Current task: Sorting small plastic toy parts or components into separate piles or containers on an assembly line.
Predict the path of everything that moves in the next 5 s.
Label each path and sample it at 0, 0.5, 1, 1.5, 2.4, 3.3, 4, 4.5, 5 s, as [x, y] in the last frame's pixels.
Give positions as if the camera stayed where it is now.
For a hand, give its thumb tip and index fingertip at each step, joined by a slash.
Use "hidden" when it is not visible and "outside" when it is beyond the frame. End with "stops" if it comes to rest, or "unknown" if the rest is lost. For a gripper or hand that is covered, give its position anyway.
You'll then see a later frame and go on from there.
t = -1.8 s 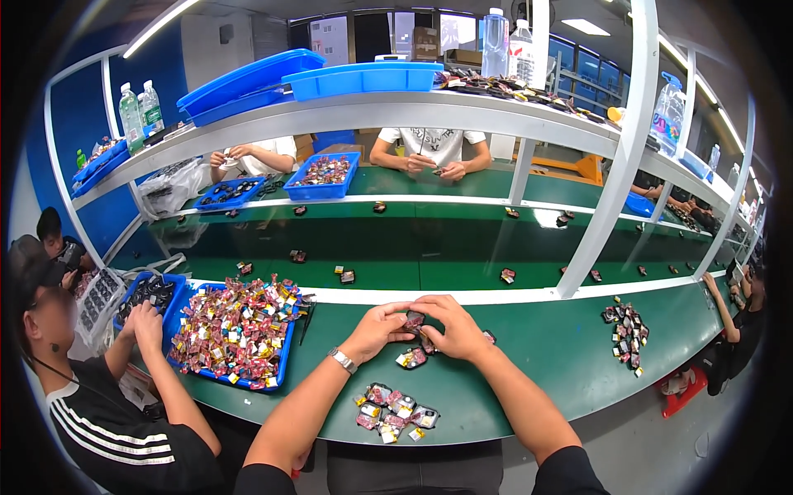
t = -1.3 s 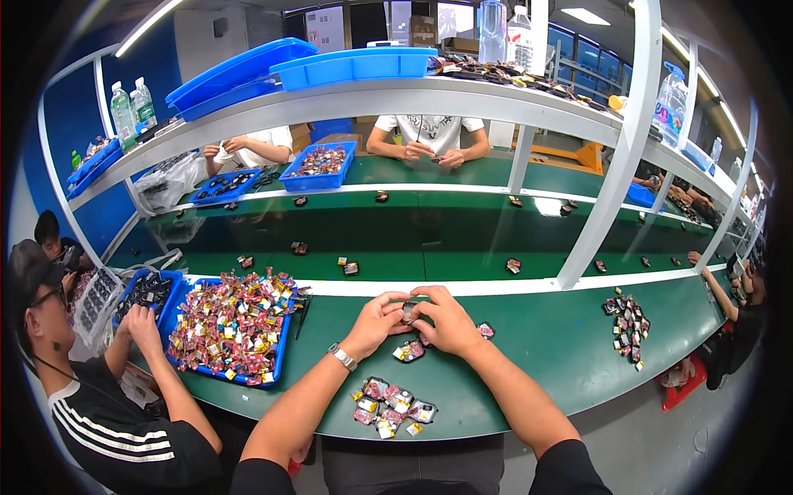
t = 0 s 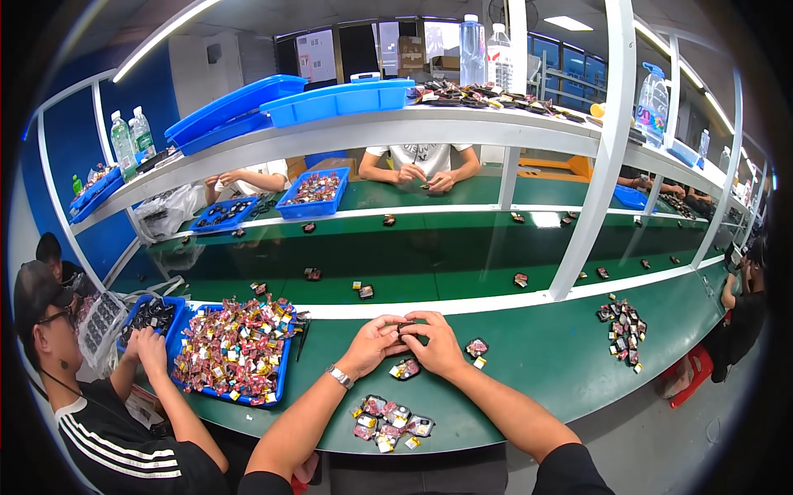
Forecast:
small black shell with pink circuit board: [406, 328] [410, 326] [409, 323] [416, 322] [414, 322] [417, 327] [420, 328] [418, 330] [477, 273]
right hand: [409, 338]/[405, 331] [408, 338]/[403, 330] [408, 336]/[402, 329] [407, 336]/[403, 328] [408, 333]/[405, 326] [408, 330]/[409, 320] [409, 332]/[410, 326] [411, 332]/[413, 326] [476, 269]/[489, 264]

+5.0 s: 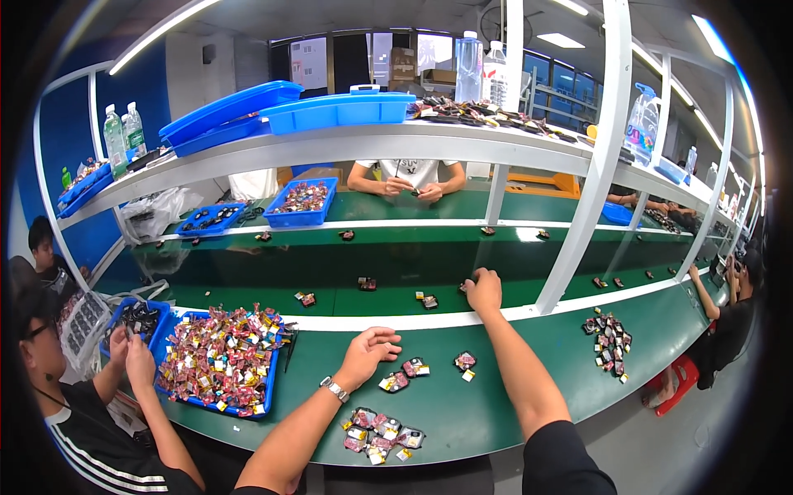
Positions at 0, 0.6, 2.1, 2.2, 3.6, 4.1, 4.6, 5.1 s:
small black shell with pink circuit board: [466, 287] [533, 281] stops
small black shell with pink circuit board: [429, 301] [396, 350] [400, 344] [400, 344] [406, 338] [405, 337] [406, 343] [419, 339]
right hand: [462, 283]/[474, 278] [409, 358]/[398, 326] [395, 355]/[394, 349] [395, 355]/[393, 348] [396, 348]/[396, 340] [396, 347]/[397, 338] stops

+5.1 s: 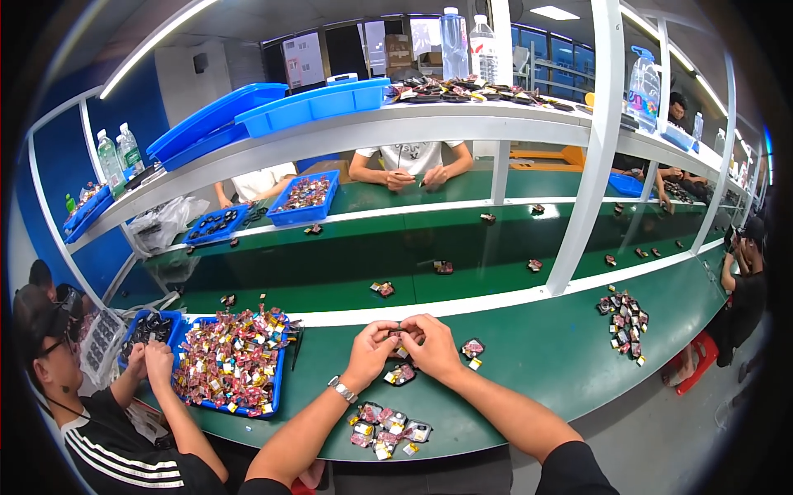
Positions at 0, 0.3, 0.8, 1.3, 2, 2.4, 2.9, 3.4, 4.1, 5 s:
small black shell with pink circuit board: [399, 337] [398, 318] [458, 298] stops
small black shell with pink circuit board: [442, 266] [442, 266] [452, 267] [451, 272] [442, 272] [385, 341] [386, 339] [390, 339] stops
right hand: [404, 334]/[406, 325] [423, 310]/[423, 304] [463, 268]/[470, 268] [459, 271]/[464, 265] [453, 274]/[457, 270] [409, 334]/[413, 327] [409, 343]/[403, 333] [408, 345]/[406, 341] [405, 345]/[403, 340] [403, 345]/[399, 337]

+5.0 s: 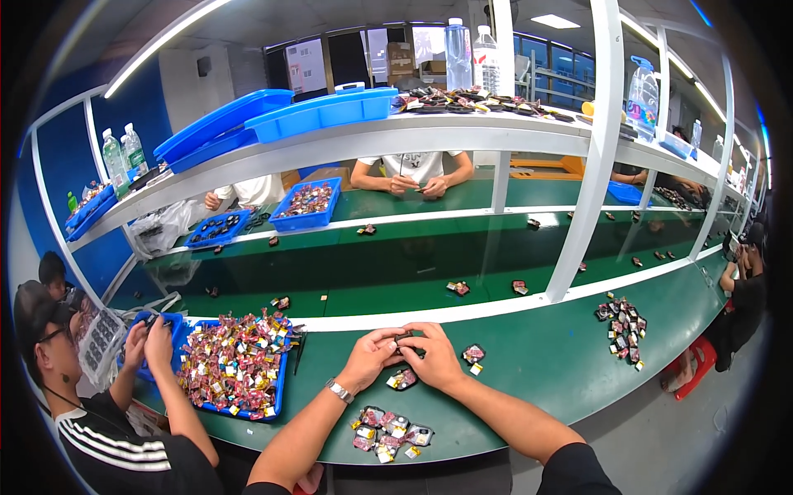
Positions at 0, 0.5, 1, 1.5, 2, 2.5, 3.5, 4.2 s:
small black shell with pink circuit board: [400, 343] [400, 341] [402, 341] [403, 340] [399, 340] [400, 339] [404, 340] [439, 296]
right hand: [406, 350]/[402, 341] [407, 350]/[401, 342] [405, 352]/[399, 343] [407, 350]/[400, 341] [405, 344]/[404, 337] [405, 345]/[404, 340] [411, 337]/[410, 329] [518, 280]/[525, 278]

